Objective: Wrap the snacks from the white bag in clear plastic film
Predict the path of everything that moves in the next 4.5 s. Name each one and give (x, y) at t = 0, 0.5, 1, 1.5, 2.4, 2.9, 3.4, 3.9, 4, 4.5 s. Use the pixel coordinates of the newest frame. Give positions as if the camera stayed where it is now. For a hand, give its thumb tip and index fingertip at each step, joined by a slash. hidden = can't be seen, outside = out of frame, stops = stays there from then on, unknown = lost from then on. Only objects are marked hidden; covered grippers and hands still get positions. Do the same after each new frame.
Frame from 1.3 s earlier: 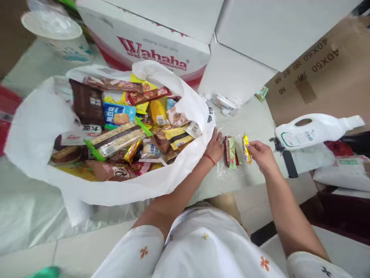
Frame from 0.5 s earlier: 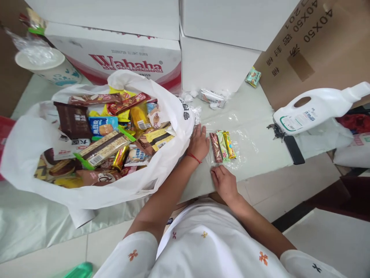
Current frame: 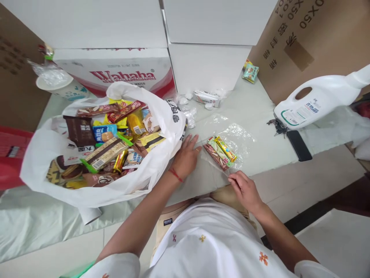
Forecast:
bundle of green and red snack bars: (218, 154) (226, 150) (228, 146) (236, 144) (232, 147) (223, 144) (222, 149) stops
yellow snack bar: (226, 149) (226, 149) (229, 139) (228, 130) hidden hidden (219, 145) stops
clear plastic film sheet: (225, 145) (229, 137) (229, 134) (229, 134) (224, 142) (219, 143) (221, 148) stops
left hand: (194, 154)/(201, 150) (209, 149)/(210, 150) (207, 133)/(205, 134) (242, 149)/(242, 136) (229, 146)/(225, 143) (219, 143)/(217, 146) (208, 139)/(206, 124) (208, 161)/(211, 161) (209, 158)/(213, 153) (212, 152)/(209, 156)
right hand: (231, 179)/(228, 180) (247, 156)/(245, 157) (245, 145)/(245, 147) (244, 144)/(243, 146) (220, 132)/(218, 126) (227, 147)/(224, 149) (230, 154)/(227, 160) stops

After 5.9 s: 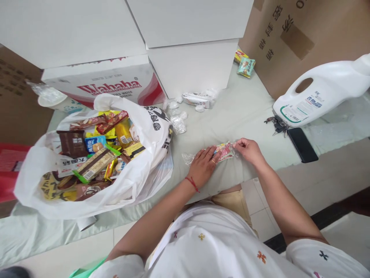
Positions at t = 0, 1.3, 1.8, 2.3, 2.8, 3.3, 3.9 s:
bundle of green and red snack bars: (220, 153) (218, 151) (217, 152) (206, 157) stops
clear plastic film sheet: (219, 153) (216, 151) (215, 152) (202, 158) (202, 158) (209, 155) (208, 156)
left hand: (215, 163)/(221, 152) (214, 160)/(223, 148) (215, 161)/(224, 153) (184, 166)/(172, 158) (188, 159)/(189, 160) (217, 165)/(218, 151) (207, 172)/(193, 155)
right hand: (235, 143)/(237, 146) (218, 169)/(219, 154) (221, 160)/(222, 143) (222, 160)/(212, 149) (222, 159)/(212, 150) (216, 160)/(212, 149) (220, 159)/(212, 148)

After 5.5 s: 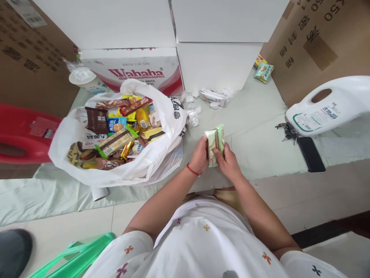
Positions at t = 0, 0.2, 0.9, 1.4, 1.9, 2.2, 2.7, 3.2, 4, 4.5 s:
bundle of green and red snack bars: (215, 144) (206, 142) (209, 148) (219, 148) (235, 156) (254, 150) (238, 154) (225, 144) (211, 142) (213, 142)
left hand: (209, 131)/(218, 133) (202, 131)/(209, 136) (202, 129)/(200, 132) (203, 132)/(212, 132) (220, 146)/(218, 139) (201, 154)/(199, 147) (233, 161)/(236, 148) (215, 134)/(223, 136) (202, 127)/(203, 129) (204, 130)/(201, 132)
right hand: (214, 149)/(214, 142) (208, 152)/(211, 143) (226, 147)/(212, 150) (222, 156)/(220, 152) (239, 160)/(241, 151) (260, 152)/(263, 144) (238, 162)/(239, 137) (226, 152)/(222, 146) (225, 157)/(226, 161) (224, 149)/(227, 148)

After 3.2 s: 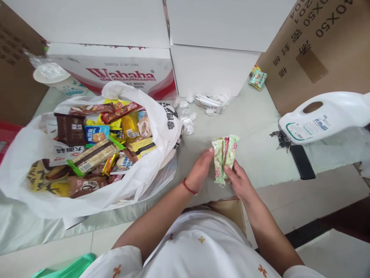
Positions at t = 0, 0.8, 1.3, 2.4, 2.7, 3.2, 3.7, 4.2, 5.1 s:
bundle of green and red snack bars: (224, 158) (207, 154) (209, 153) (216, 158) (221, 160) (215, 166) (206, 159) (209, 167) (224, 168)
left hand: (214, 148)/(221, 149) (198, 138)/(199, 140) (200, 141)/(197, 143) (215, 158)/(204, 157) (217, 162)/(211, 165) (229, 176)/(222, 162) (219, 161)/(213, 153) (211, 149)/(212, 147) (215, 151)/(211, 157)
right hand: (224, 166)/(219, 158) (224, 172)/(224, 175) (221, 161)/(225, 160) (240, 153)/(230, 151) (229, 154)/(227, 153) (226, 157)/(221, 145) (224, 162)/(220, 151) (212, 178)/(209, 165) (225, 184)/(227, 166)

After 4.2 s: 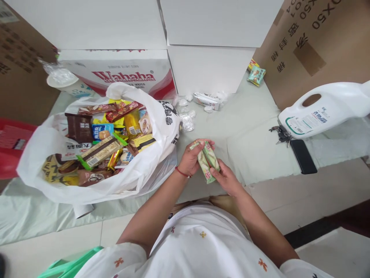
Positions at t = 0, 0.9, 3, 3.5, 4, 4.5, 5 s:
bundle of green and red snack bars: (208, 161) (223, 163) (250, 71) stops
white snack packets in clear film: (206, 100) (206, 100) (206, 100) (206, 100) (207, 102) (250, 114) (224, 163)
left hand: (207, 143)/(209, 141) (212, 145)/(209, 151) (172, 182)/(176, 182) (178, 184)/(181, 175) (177, 184)/(181, 173) (178, 184)/(181, 176) (219, 159)/(209, 146)
right hand: (209, 171)/(208, 159) (223, 177)/(226, 160) (254, 112)/(253, 114) (218, 111)/(215, 113) (210, 103)/(215, 100) (260, 113)/(248, 114) (229, 160)/(230, 159)

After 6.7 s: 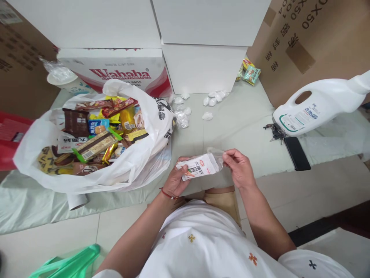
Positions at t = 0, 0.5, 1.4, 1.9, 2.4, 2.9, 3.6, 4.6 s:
white snack packets in clear film: (200, 166) (200, 162) (211, 156) (219, 161) (210, 163) (195, 156) (200, 157) (244, 71)
left hand: (189, 165)/(188, 160) (190, 160)/(191, 159) (212, 163)/(206, 155) (221, 173)/(216, 164) (215, 169)/(212, 161) (199, 156)/(201, 153) (204, 153)/(206, 154) (180, 180)/(184, 173)
right hand: (223, 155)/(223, 157) (213, 157)/(210, 152) (219, 152)/(214, 146) (229, 150)/(218, 154) (216, 149)/(205, 150) (197, 164)/(197, 155) (202, 164)/(199, 161) (254, 92)/(251, 94)

